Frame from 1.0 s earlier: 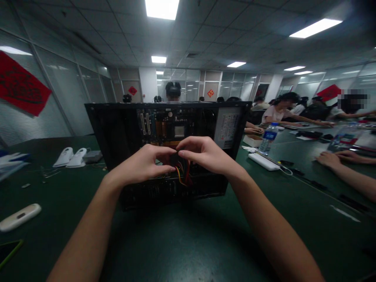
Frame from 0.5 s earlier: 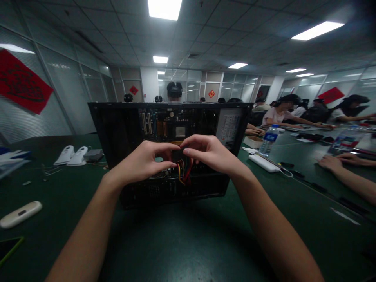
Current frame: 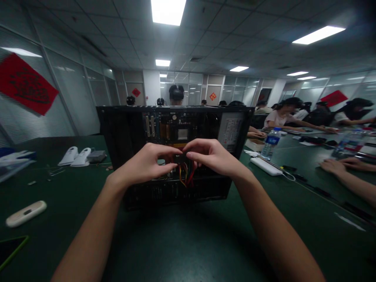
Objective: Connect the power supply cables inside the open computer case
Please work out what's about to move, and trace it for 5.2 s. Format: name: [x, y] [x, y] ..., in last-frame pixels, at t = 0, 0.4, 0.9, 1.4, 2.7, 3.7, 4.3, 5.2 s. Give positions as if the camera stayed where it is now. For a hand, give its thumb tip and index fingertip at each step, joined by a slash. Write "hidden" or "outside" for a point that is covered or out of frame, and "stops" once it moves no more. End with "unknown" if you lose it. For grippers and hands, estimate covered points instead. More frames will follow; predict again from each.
left hand: [178, 167]/[185, 154] [181, 169]/[188, 149] [181, 173]/[189, 152] [182, 172]/[190, 153] [184, 172]/[189, 153] [175, 158]/[175, 154] [176, 157]/[178, 153] [176, 159]/[179, 159]
right hand: [186, 157]/[183, 154] [184, 155]/[181, 148] [183, 159]/[177, 154] [182, 169]/[172, 152] [192, 148]/[183, 139] [190, 154]/[187, 152] [191, 155]/[186, 151] [191, 161]/[188, 159]

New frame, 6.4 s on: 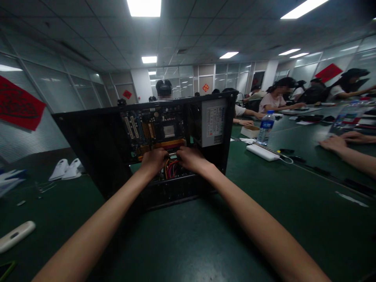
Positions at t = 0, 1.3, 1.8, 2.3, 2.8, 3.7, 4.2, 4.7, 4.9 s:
right hand: [180, 160]/[179, 159] [180, 162]/[179, 160] [179, 162]/[176, 161] [176, 158]/[174, 157] [177, 157]/[175, 157] [179, 157]/[175, 156] [180, 155]/[177, 153] [182, 153]/[181, 153] [201, 192]/[200, 194]

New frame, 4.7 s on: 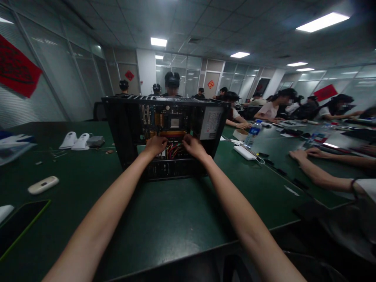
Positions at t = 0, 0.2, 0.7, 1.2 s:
left hand: [166, 142]/[168, 141] [166, 143]/[165, 146] [166, 163]/[161, 163] [167, 165]/[158, 163]
right hand: [182, 142]/[182, 142] [194, 169]/[192, 170] unknown

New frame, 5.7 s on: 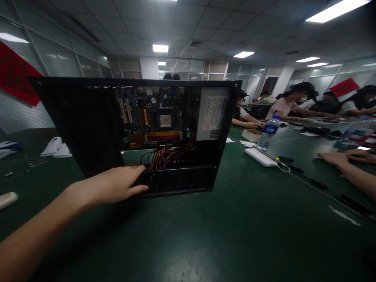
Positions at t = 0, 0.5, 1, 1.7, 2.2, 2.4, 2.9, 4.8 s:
multicolored power cable bundle with black connector: [166, 157] [166, 157] [162, 154] [160, 156] stops

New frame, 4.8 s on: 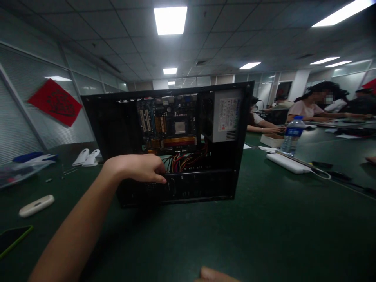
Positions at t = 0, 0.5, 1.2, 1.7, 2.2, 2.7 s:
left hand: [166, 183]/[164, 182] [175, 165]/[170, 161] [177, 165]/[177, 162] [175, 165]/[178, 165] [178, 173]/[178, 172] [177, 169]/[181, 168]

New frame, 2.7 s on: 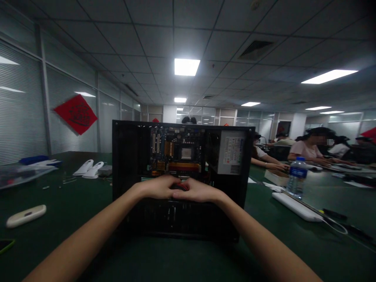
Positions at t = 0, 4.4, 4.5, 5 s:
multicolored power cable bundle with black connector: [182, 186] [185, 187] [182, 179] [200, 182]
left hand: [181, 195]/[184, 193] [179, 183]/[188, 174] [176, 176]/[185, 165] [186, 181]/[200, 154]
right hand: [173, 197]/[174, 197] [194, 191]/[184, 172] [183, 204]/[176, 192] [195, 178]/[196, 189]

